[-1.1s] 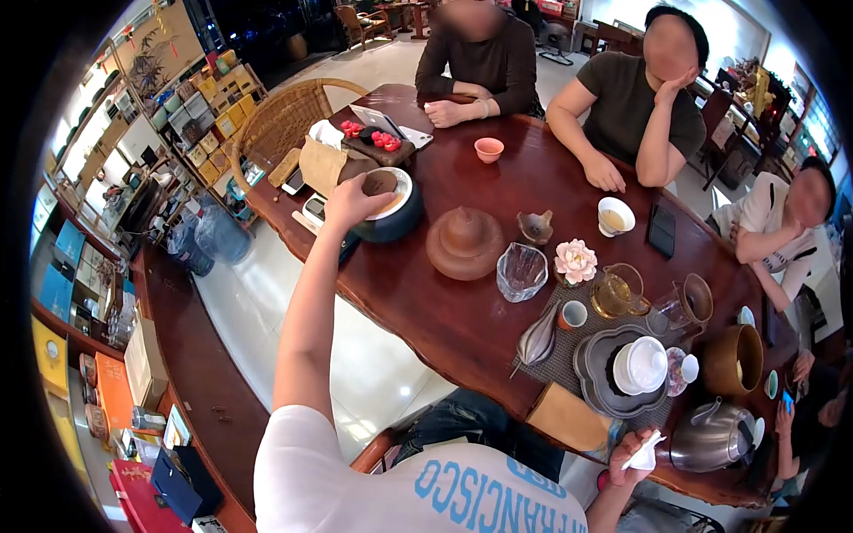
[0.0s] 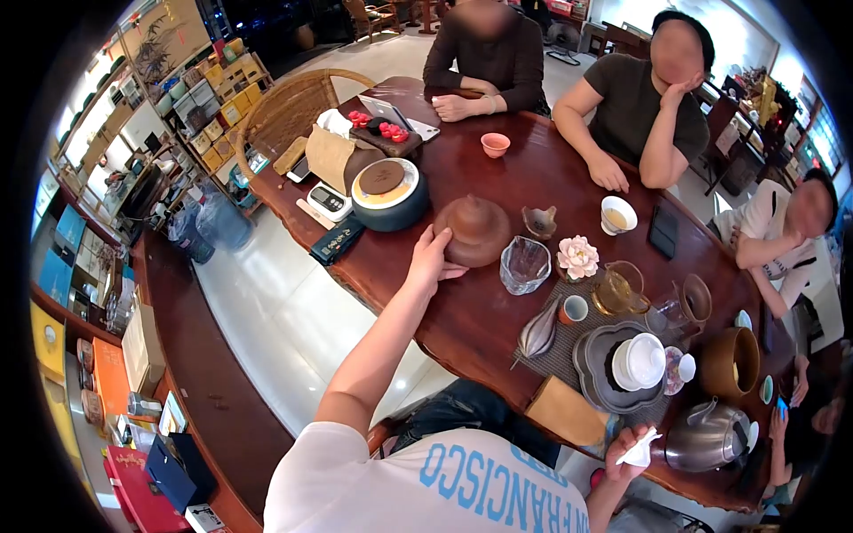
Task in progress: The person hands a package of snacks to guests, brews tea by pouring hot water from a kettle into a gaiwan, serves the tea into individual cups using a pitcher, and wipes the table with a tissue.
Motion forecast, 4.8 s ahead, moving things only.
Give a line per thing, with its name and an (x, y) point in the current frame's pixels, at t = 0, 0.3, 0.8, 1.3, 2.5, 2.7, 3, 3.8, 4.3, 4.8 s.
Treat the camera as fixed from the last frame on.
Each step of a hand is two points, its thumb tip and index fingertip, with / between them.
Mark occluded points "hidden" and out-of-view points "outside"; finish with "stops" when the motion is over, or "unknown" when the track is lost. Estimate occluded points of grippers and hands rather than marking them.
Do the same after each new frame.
brown gourd-shaped clay jar: (472, 231) (455, 227) stops
white tissue: (638, 449) (637, 450) (637, 449) (634, 452) (538, 374) (498, 298) (511, 276) (484, 312) stops
left hand: (449, 228)/(442, 221) (430, 227)/(423, 219) (483, 274)/(461, 234) (538, 286)/(547, 232) (531, 384)/(542, 369) (481, 301)/(489, 288) (498, 286)/(502, 276) (488, 331)/(503, 311) (517, 392)/(545, 376) (449, 282)/(444, 283)
right hand: (650, 444)/(654, 424) (651, 442)/(651, 426) (652, 440)/(650, 431) (648, 447)/(647, 434) (544, 381)/(552, 367) (551, 392)/(558, 376) (532, 422)/(531, 410) (582, 472)/(583, 469) (597, 427)/(599, 425) (588, 435)/(590, 434)

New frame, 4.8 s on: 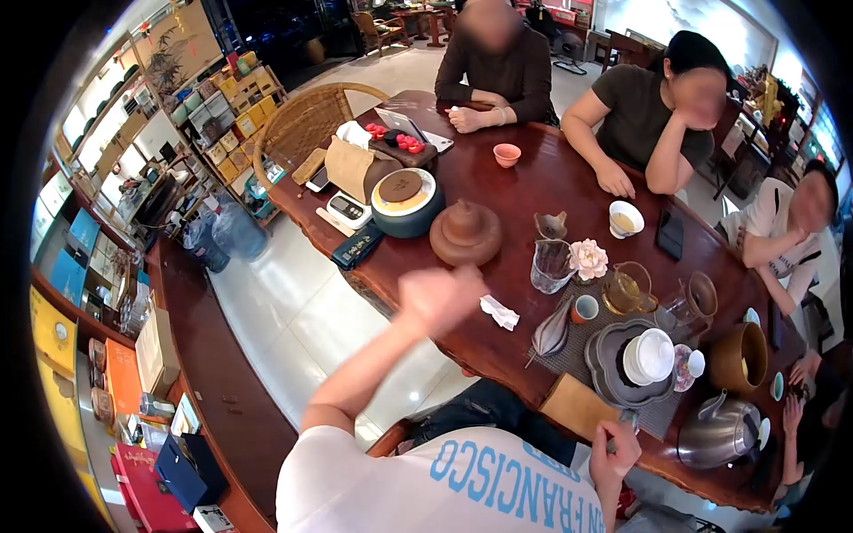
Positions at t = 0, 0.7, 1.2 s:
left hand: (466, 282)/(462, 283) (330, 188)/(313, 173) (330, 183)/(319, 164)
right hand: (601, 429)/(603, 427) (557, 399)/(561, 397) (575, 409)/(580, 408)

